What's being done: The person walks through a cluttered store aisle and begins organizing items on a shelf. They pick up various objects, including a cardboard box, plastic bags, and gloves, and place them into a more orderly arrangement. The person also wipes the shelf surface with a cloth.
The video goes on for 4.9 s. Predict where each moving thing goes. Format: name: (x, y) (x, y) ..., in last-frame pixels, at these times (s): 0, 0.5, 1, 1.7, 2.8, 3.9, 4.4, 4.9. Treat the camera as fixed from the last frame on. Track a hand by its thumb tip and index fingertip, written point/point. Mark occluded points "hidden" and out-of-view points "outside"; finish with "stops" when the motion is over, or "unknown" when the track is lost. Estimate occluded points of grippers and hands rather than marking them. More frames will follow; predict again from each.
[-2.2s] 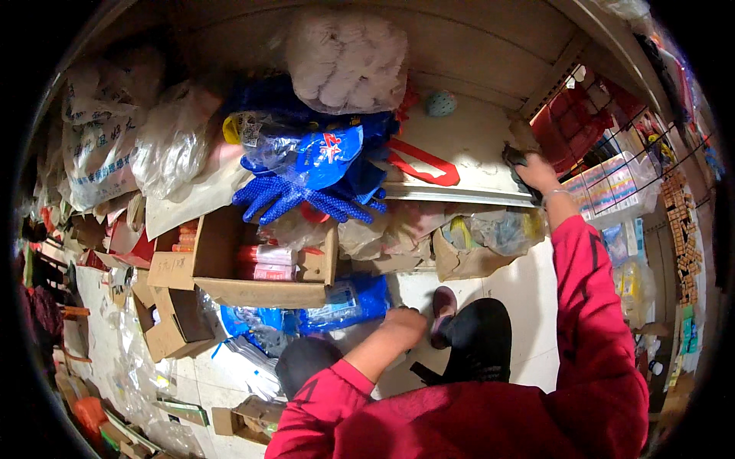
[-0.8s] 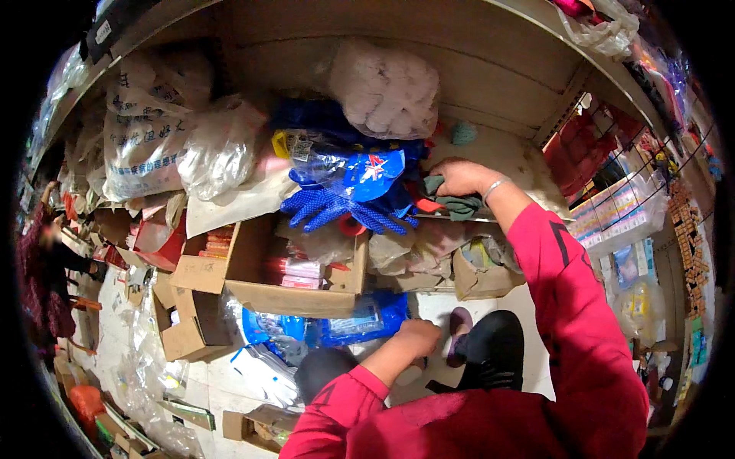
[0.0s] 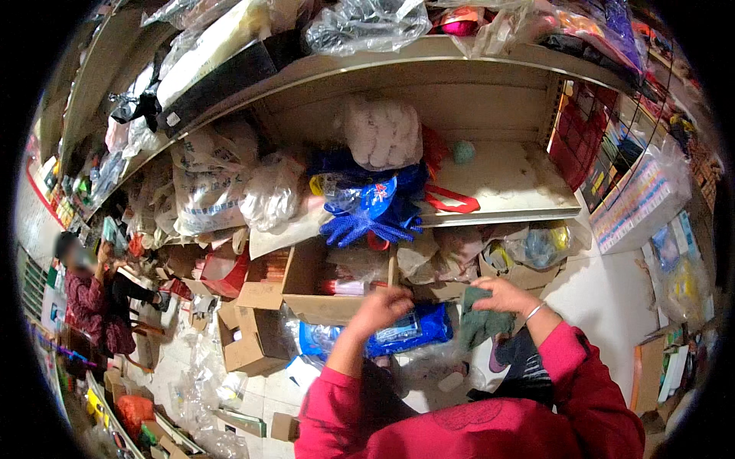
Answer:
dark green cloth: (482, 320) (436, 196) (421, 206) (524, 268) (462, 307) (468, 316) (454, 311) (447, 318)
clear plastic bag of white gloves: (382, 133) (377, 142) (360, 138) (508, 168) (557, 171) stops
teal and pink dotted toy egg: (463, 151) (463, 151) (463, 151) hidden hidden (484, 213) (436, 186) (437, 185)
left hand: (409, 305)/(407, 297) (350, 126)/(343, 129) (328, 140)/(340, 130) (480, 159)/(488, 159) (474, 148)/(460, 136) (490, 222)/(482, 205) (455, 185)/(445, 179) (450, 179)/(442, 174)
right hand: (473, 305)/(473, 291) (419, 160)/(419, 131) (397, 179)/(400, 133) (528, 255)/(531, 239) (454, 298)/(456, 294) (453, 304)/(451, 294) (450, 305)/(452, 298) (445, 314)/(444, 306)

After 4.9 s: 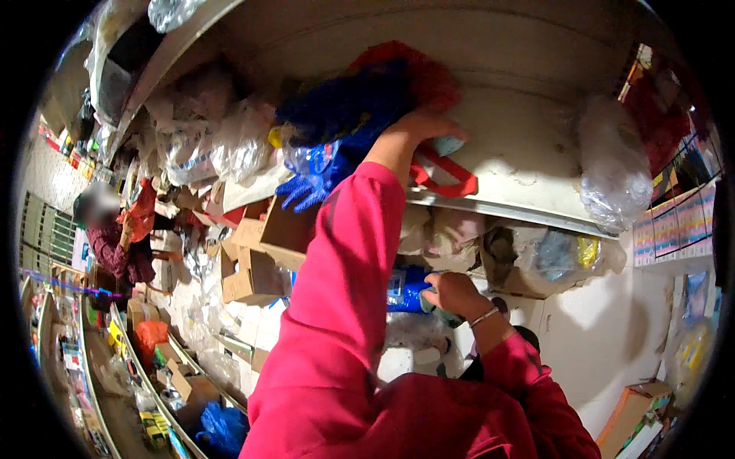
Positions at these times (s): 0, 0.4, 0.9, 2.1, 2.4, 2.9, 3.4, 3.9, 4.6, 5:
dark green cloth: (428, 299) (455, 306) (466, 305) (449, 323) (455, 327) (449, 317) (430, 325) hidden hidden hidden
teal and pink dotted toy egg: (448, 141) (214, 307) (256, 391) (276, 361) stops
left hand: (466, 137)/(461, 127) (204, 313)/(215, 279) (246, 387)/(254, 381) (290, 379)/(297, 381) (308, 385)/(315, 388) (288, 397)/(288, 391) (286, 314)/(290, 303) (329, 183)/(319, 152) (347, 114)/(344, 70) (342, 119)/(341, 83)
right hand: (426, 294)/(431, 283) (440, 285)/(442, 272) (464, 275)/(470, 269) (441, 297)/(448, 289) (450, 302)/(456, 294) (446, 291)/(453, 282) (417, 308)/(426, 301) (430, 307)/(440, 302) (420, 309)/(429, 302) (421, 308)/(430, 303)

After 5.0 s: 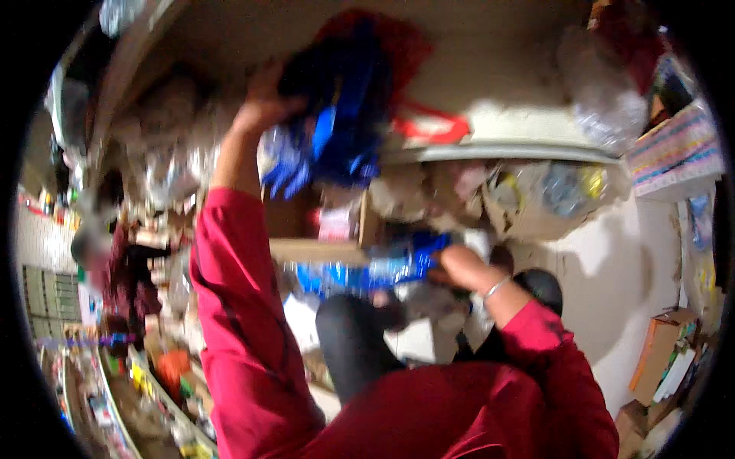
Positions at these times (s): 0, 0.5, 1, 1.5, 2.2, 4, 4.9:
bundle of white work gloves: (317, 315) (317, 315) (317, 315) (317, 315) (320, 311) (608, 54) (600, 61)
left hand: (304, 100)/(295, 65) (286, 322)/(299, 333) (312, 337)/(311, 339) (316, 322)/(320, 321) (310, 324)/(316, 318) (597, 22)/(600, 30) (635, 59)/(622, 29)
right hand: (433, 276)/(441, 268) (447, 273)/(451, 261) (465, 272)/(468, 263) (477, 270)/(472, 264) (451, 281)/(458, 269) (433, 273)/(433, 267) (434, 274)/(437, 266)

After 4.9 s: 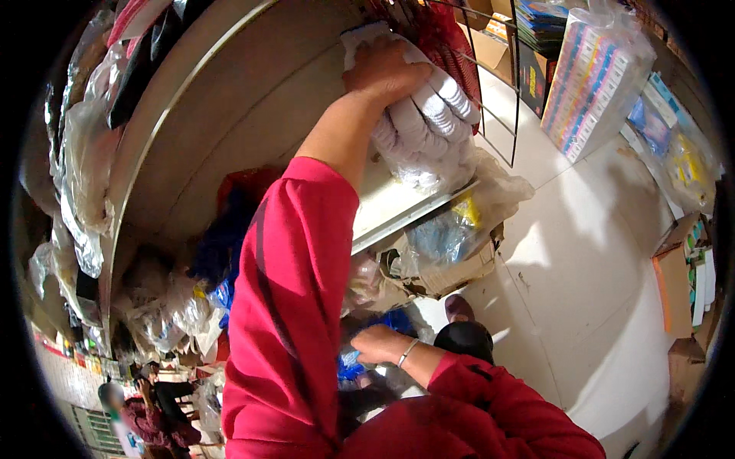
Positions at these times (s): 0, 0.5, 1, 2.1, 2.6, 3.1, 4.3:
bundle of white work gloves: (411, 95) (395, 90) stops
blue dotted rubber glove: hidden hidden hidden hidden (207, 256) (176, 252) (252, 377)
blue dotted rubber glove: hidden hidden hidden hidden (214, 249) (181, 243) (300, 358)
left hand: (422, 68)/(403, 45) (434, 142)/(437, 84) (467, 182)/(474, 166) (402, 260)/(409, 239) (223, 256)/(210, 235) (178, 256)/(169, 252) (238, 384)/(244, 375)
right hand: (364, 358)/(367, 350) (361, 359)/(364, 352) (361, 355)/(364, 348) (368, 352)/(364, 337) (368, 359)/(372, 347) (370, 354)/(372, 343) (305, 369)/(308, 358)

